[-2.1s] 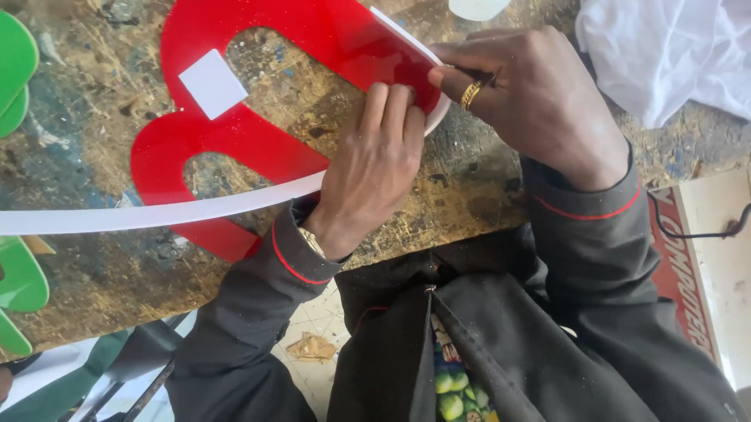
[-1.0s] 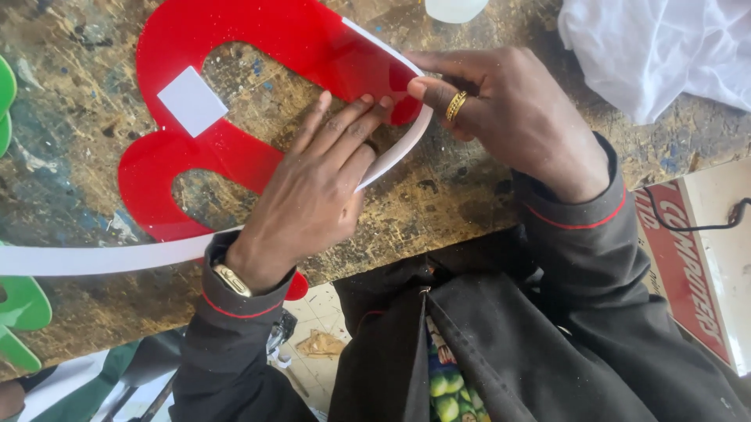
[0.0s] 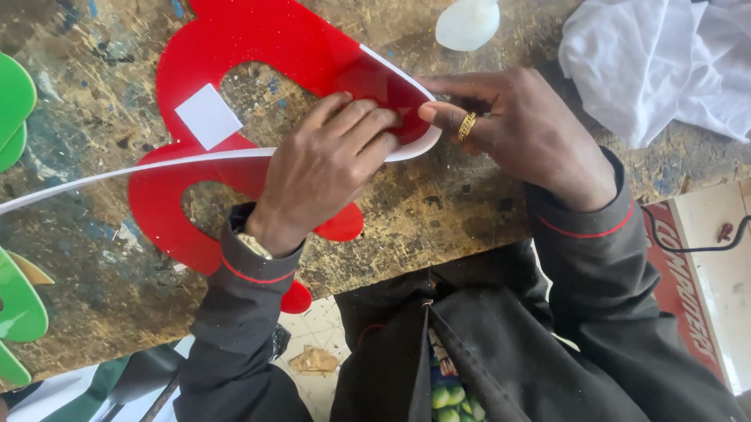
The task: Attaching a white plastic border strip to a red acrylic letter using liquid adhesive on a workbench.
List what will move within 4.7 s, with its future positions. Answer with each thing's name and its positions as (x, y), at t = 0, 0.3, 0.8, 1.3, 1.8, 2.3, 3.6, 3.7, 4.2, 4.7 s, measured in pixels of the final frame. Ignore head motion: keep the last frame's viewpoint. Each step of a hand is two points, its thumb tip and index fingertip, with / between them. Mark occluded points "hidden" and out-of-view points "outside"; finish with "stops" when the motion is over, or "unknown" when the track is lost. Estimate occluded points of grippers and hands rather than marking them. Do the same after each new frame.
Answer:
long white plastic strip: (235, 154) (241, 145) (239, 153) (244, 153) (254, 154) (257, 154) (237, 145) (237, 145) (244, 147) (252, 143)
left hand: (382, 144)/(390, 134) (378, 137)/(392, 133) (399, 138)/(389, 131) (397, 141)/(398, 132) (404, 143)/(399, 135) (404, 140)/(399, 132) (390, 132)/(390, 122) (386, 134)/(391, 123) (379, 140)/(390, 124) (377, 125)/(387, 135)
right hand: (421, 115)/(403, 84) (423, 114)/(405, 83) (424, 113)/(409, 84) (436, 120)/(426, 103) (441, 110)/(436, 106) (438, 107)/(435, 109) (435, 133)/(421, 93) (433, 129)/(425, 86) (465, 162)/(471, 128) (444, 167)/(449, 127)

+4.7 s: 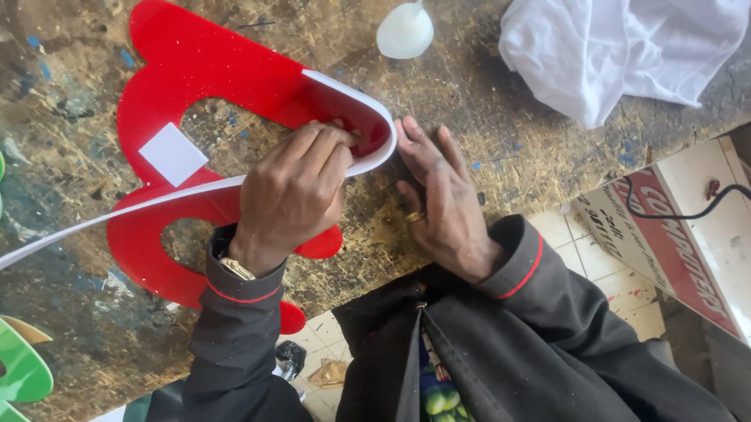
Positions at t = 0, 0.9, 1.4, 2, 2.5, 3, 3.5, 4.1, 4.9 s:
red acrylic letter m: (215, 199) (211, 200) (208, 174) (201, 169) (199, 170) (200, 168) (205, 171) (216, 196) (209, 214)
long white plastic strip: (211, 186) (190, 191) (202, 188) (194, 187) (191, 188) (191, 185) (192, 187) (170, 192) (167, 210)
small glue bottle with thin nozzle: (406, 30) outside (396, 79) (360, 88) (352, 103) (548, 65) (440, 1) (443, 11) (443, 11)
left hand: (331, 150)/(343, 158) (347, 155)/(342, 149) (338, 144)/(336, 144) (331, 144)/(334, 138) (328, 142)/(331, 148) (331, 140)/(331, 142) (343, 150)/(335, 146) (335, 158)/(348, 147) (348, 160)/(365, 163)
right hand: (407, 178)/(403, 141) (390, 10)/outside (350, 95)/(356, 84) (311, 98)/(317, 86) (304, 108)/(308, 98) (531, 53)/(560, 9) (391, 17)/outside (350, 147)/(372, 93) (195, 159)/(136, 137)

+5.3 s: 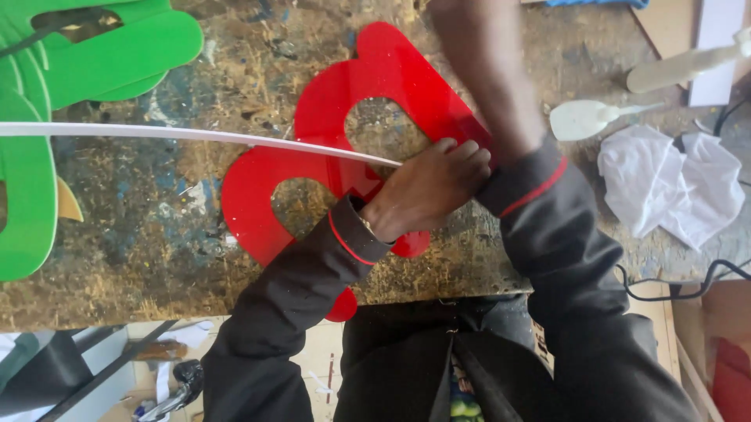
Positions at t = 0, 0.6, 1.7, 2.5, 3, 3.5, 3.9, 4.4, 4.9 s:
red acrylic letter m: (340, 171) (357, 172) (365, 174) (374, 191) (370, 177) (352, 171) (359, 163) (360, 179) (358, 184)
long white plastic strip: (293, 145) (339, 152) (347, 154) (365, 170) (371, 158) (351, 152) (357, 148) (358, 163) (342, 162)
left hand: (450, 187)/(474, 178) (464, 185)/(477, 177) (462, 181)/(479, 174) (482, 174)/(489, 176) (488, 174)/(490, 168) (490, 176)/(491, 163) (496, 165)/(486, 161) (474, 185)/(480, 173) (467, 161)/(474, 153)
right hand: (442, 74)/(445, 39) (524, 179)/(518, 188) (524, 182)/(517, 178) (541, 168)/(532, 157) (538, 165)/(529, 151) (536, 169)/(523, 159) (532, 151)/(523, 139) (532, 146)/(516, 132) (524, 132)/(513, 119)

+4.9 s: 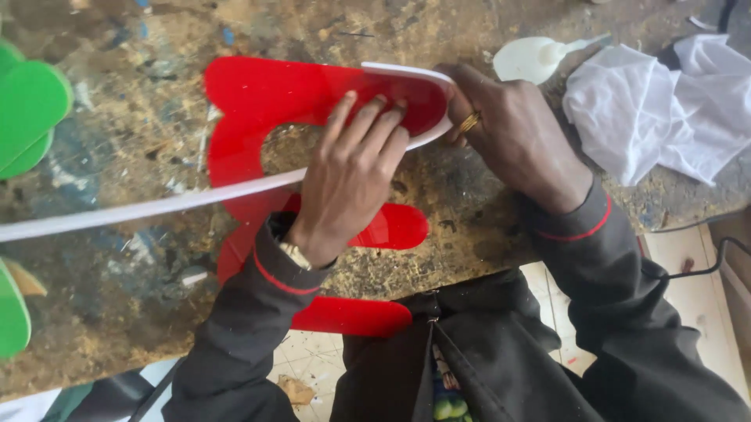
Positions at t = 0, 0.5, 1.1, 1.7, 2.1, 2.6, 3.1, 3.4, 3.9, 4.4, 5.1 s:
red acrylic letter m: (268, 206) (276, 203) (355, 250) (355, 223) (364, 198) (360, 213) (357, 222) (348, 227) (351, 223) (354, 220) (346, 213)
long white plastic strip: (241, 189) (221, 195) (222, 201) (253, 159) (261, 153) (259, 152) (242, 149) (237, 143) (240, 143) (248, 147) (245, 155)
small glue bottle with thin nozzle: (529, 60) (529, 60) (529, 60) (529, 60) (529, 60) (529, 60) (529, 60) (507, 60) (499, 89) (502, 92) (460, 45)
left hand: (397, 139)/(402, 128) (402, 134)/(403, 125) (411, 144)/(407, 134) (412, 135)/(413, 117) (410, 121)/(399, 119) (412, 128)/(405, 126) (400, 136)/(414, 130) (399, 141)/(415, 132) (402, 139)/(413, 131) (407, 130)/(406, 126) (412, 113)/(401, 124)
right hand: (442, 95)/(432, 77) (398, 282)/(357, 234) (424, 262)/(401, 254) (468, 168)/(456, 180) (466, 109)/(461, 87) (464, 101)/(458, 81) (513, 82)/(570, 47) (490, 71)/(530, 77) (489, 99)/(497, 89) (498, 98)/(496, 88) (420, 50)/(430, 40)

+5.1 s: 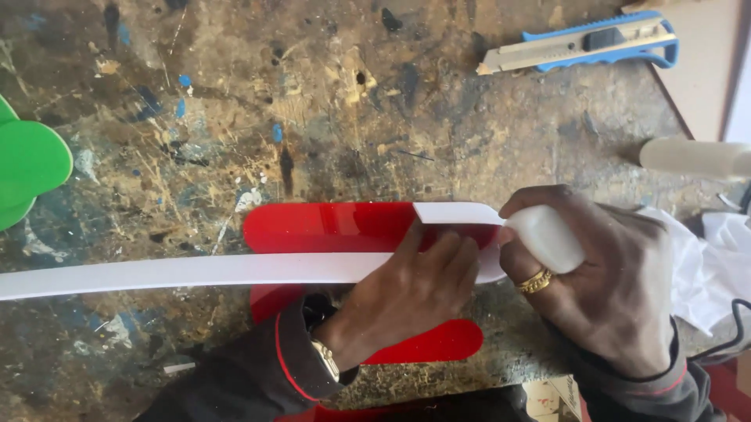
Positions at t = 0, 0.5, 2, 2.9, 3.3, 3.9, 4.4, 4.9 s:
long white plastic strip: (276, 268) (285, 265) (288, 272) (278, 290) (279, 277) (285, 275) stops
small glue bottle with thin nozzle: (544, 237) (541, 229) (583, 185) (574, 200) stops
left hand: (463, 255)/(448, 260) (465, 258)/(454, 253) (467, 258)/(455, 259) (459, 259)/(458, 253) (461, 255)/(463, 249) (472, 265)/(465, 247) (420, 256)/(431, 241) (432, 255)/(430, 246)
right hand: (508, 241)/(512, 220) (504, 227)/(504, 219) (562, 213)/(628, 186) (512, 289)/(513, 284) (513, 286)/(502, 285) (507, 270)/(494, 270) (510, 275)/(497, 272) (502, 269)/(499, 274)

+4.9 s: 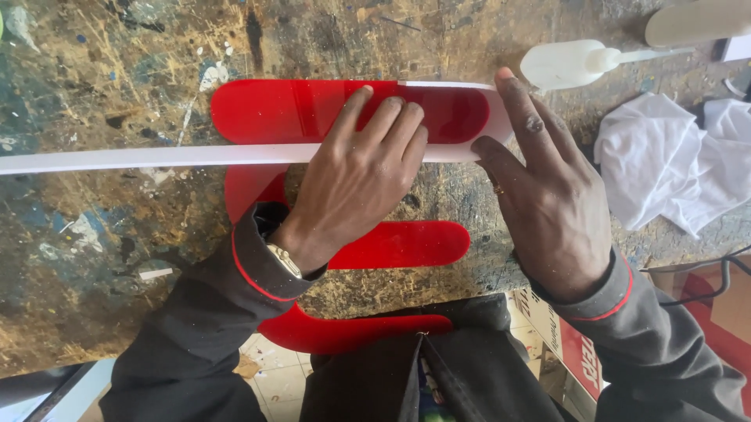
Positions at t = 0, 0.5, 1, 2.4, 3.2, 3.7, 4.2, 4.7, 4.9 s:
red acrylic letter m: (358, 250) (360, 247) (364, 242) stops
long white plastic strip: (258, 154) (259, 156) (266, 157) (257, 137) (261, 136) (264, 138) stops
left hand: (414, 141)/(412, 128) (405, 130)/(399, 143) (407, 128)/(399, 146) (414, 130)/(411, 133) (408, 129)/(413, 130) stops
right hand: (488, 144)/(484, 149) (481, 145)/(475, 143) (487, 146)/(479, 149) (501, 148)/(484, 148) (484, 145)/(503, 136) (471, 154)/(484, 109) (465, 142)/(490, 103) (453, 154)/(491, 96) (465, 142)/(494, 98)

